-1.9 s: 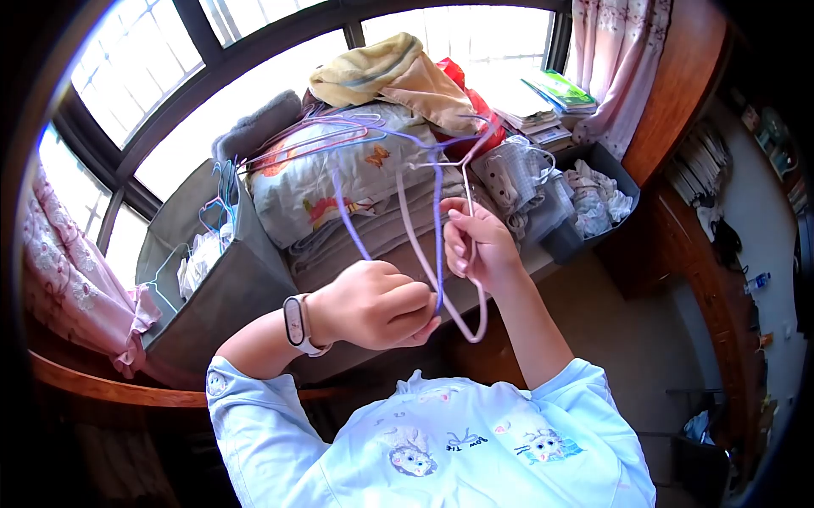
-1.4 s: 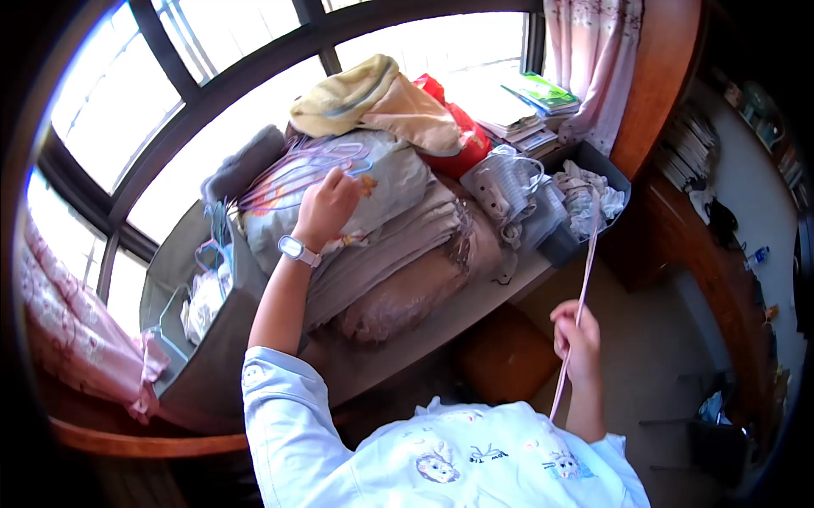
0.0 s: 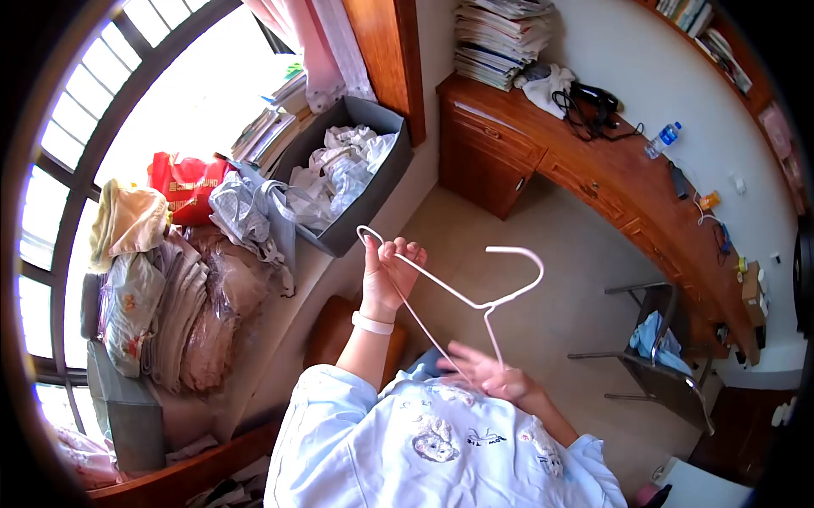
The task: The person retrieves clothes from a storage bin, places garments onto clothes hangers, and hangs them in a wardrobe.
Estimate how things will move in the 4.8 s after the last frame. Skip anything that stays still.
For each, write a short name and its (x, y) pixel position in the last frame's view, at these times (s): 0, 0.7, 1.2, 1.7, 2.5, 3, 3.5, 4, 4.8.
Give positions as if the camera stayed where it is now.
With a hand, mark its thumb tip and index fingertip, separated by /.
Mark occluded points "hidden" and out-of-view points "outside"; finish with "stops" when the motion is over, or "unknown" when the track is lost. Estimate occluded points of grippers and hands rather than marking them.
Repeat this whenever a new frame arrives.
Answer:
pink clothes hanger: (458, 311) (486, 150) (469, 137) (445, 140) (396, 152) (314, 81) (160, 458) outside outside
white T-shirt with black drawing: hidden (303, 188) (303, 185) (303, 193) (275, 175) (326, 185) outside outside outside
left hand: (362, 235)/(388, 258) (324, 209)/(294, 216) (325, 196)/(320, 196) (297, 203)/(295, 207) (245, 166)/(249, 164) (329, 238)/(330, 256) outside outside outside
right hand: (492, 387)/(452, 348) (486, 179)/(476, 188) (480, 159)/(475, 161) (460, 167)/(457, 166) (427, 183)/(419, 178) (290, 145)/(273, 148) (196, 472)/(195, 464) outside unknown

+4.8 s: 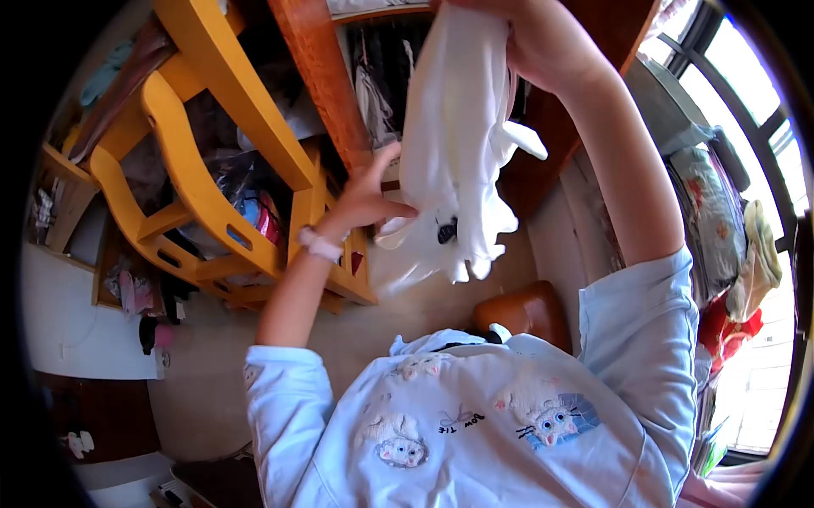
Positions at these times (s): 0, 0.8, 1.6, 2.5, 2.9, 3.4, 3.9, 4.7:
pink clothes hanger: (511, 91) (739, 184) (544, 201) (467, 80) (446, 19) (504, 31) (545, 72) (528, 96)
white T-shirt with black drawing: (455, 152) (532, 193) (493, 118) (502, 129) (459, 61) (492, 58) (529, 76) (532, 96)
left hand: (413, 210)/(405, 148) (379, 97)/(385, 101) (533, 131)/(533, 126) (481, 74)/(461, 81) (455, 4)/(441, 19) (447, 15)/(441, 25) (491, 37)/(485, 42) (501, 43)/(501, 40)
right hand: outside/(434, 4) (721, 186)/(713, 175) (541, 258)/(525, 230) (579, 144)/(579, 138) (500, 56)/(506, 67) (546, 56)/(550, 65) (572, 80)/(573, 88) (523, 106)/(525, 102)

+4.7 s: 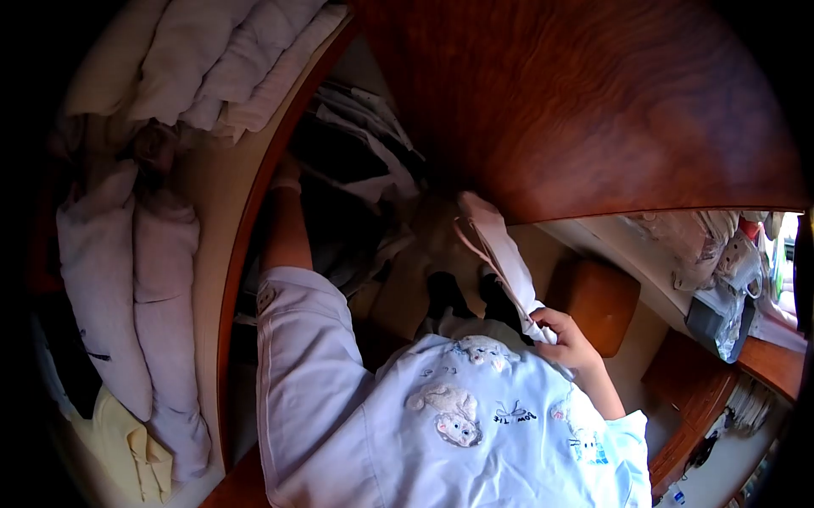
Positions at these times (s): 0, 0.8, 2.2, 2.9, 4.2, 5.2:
pink clothes hanger: (496, 264) (410, 282) (300, 193) (271, 127) hidden hidden
white T-shirt with black drawing: (500, 257) (422, 283) (386, 232) (321, 165) hidden hidden
left hand: (288, 133)/(278, 122) (281, 147)/(276, 138) (224, 228)/(235, 219) (262, 197)/(240, 187) (783, 190)/(785, 170) unknown
right hand: (539, 346)/(530, 326) (475, 353)/(458, 333) (331, 228)/(317, 210) (307, 147)/(302, 141) unknown

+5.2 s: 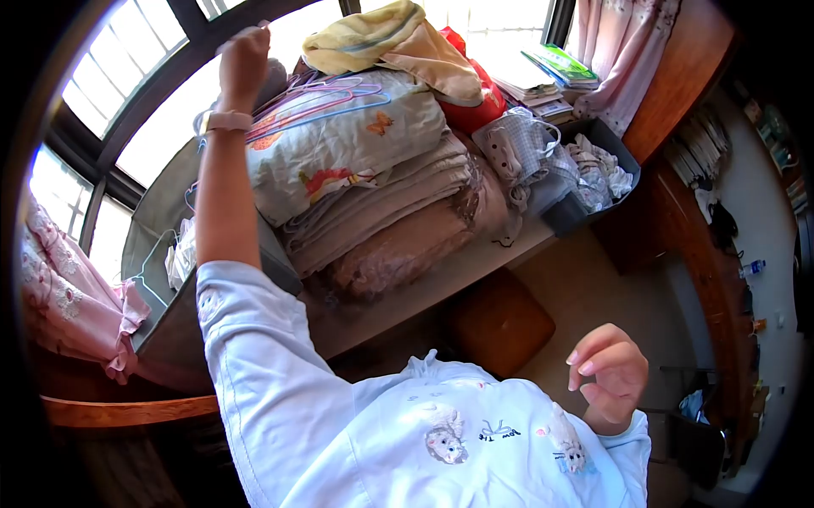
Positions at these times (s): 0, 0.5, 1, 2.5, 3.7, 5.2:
purple clothes hanger: (248, 51) (618, 233) (721, 365) (741, 310) (718, 439) (617, 467)
white top with colorful print: hidden hidden (689, 218) (594, 172) (681, 465) (593, 464)
left hand: (265, 37)/(263, 35) (564, 365)/(550, 350) (676, 332)/(684, 324) (584, 142)/(576, 145) (731, 443)/(718, 451) (535, 502)/(532, 501)
right hand: (582, 385)/(586, 370) (617, 290)/(578, 250) (709, 384)/(694, 379) (735, 323)/(721, 320) (670, 443)/(670, 434) (632, 406)/(618, 415)

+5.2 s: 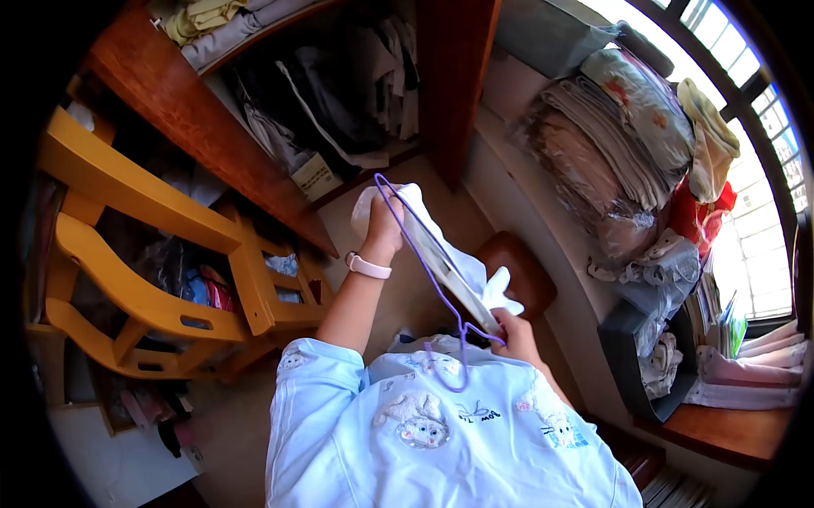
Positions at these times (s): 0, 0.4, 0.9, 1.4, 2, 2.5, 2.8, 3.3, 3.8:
purple clothes hanger: (439, 290) (435, 284) (472, 231) (449, 205) (372, 113) (365, 53) (343, 25) (359, 23) hidden
white top with colorful print: (445, 260) (422, 295) (458, 266) (458, 237) (403, 172) (367, 87) (349, 48) (355, 55) (358, 47)
left hand: (406, 192)/(410, 187) (373, 195)/(376, 189) (433, 213)/(384, 214) (375, 185)/(347, 201) (337, 129)/(319, 139) (339, 185)/(337, 199) (336, 257)/(336, 267) (388, 293)/(387, 297) (345, 257)/(350, 260)
right hand: (496, 340)/(489, 315) (499, 354)/(488, 350) (540, 266)/(545, 252) (556, 206)/(579, 170) (458, 135)/(470, 140) (384, 61)/(391, 68) (362, 27)/(365, 34) (372, 35)/(379, 34) (382, 72)/(382, 68)

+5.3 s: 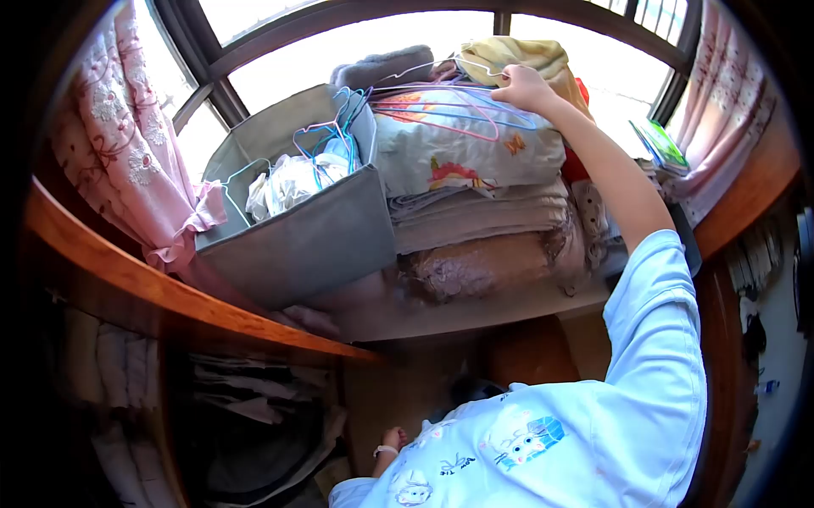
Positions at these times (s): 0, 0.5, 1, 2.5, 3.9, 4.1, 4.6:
white wire hanger: (432, 76) (484, 231) (558, 444) (727, 348) (730, 340) (722, 342) (721, 338)
cream garment with black stripes: hidden hidden (710, 289) (686, 245) (660, 228) (659, 227) (647, 228)
left hand: (401, 426)/(404, 431) (383, 398)/(389, 388) (554, 391)/(549, 388) (685, 248)/(684, 244) (668, 208)/(663, 206) (668, 204)/(665, 203) (649, 266)/(648, 253)
right hand: (494, 97)/(506, 80) (552, 303)/(563, 288) (568, 487)/(575, 472) (722, 362)/(717, 367) (724, 356)/(720, 359) (721, 360)/(718, 364) (717, 356)/(714, 360)

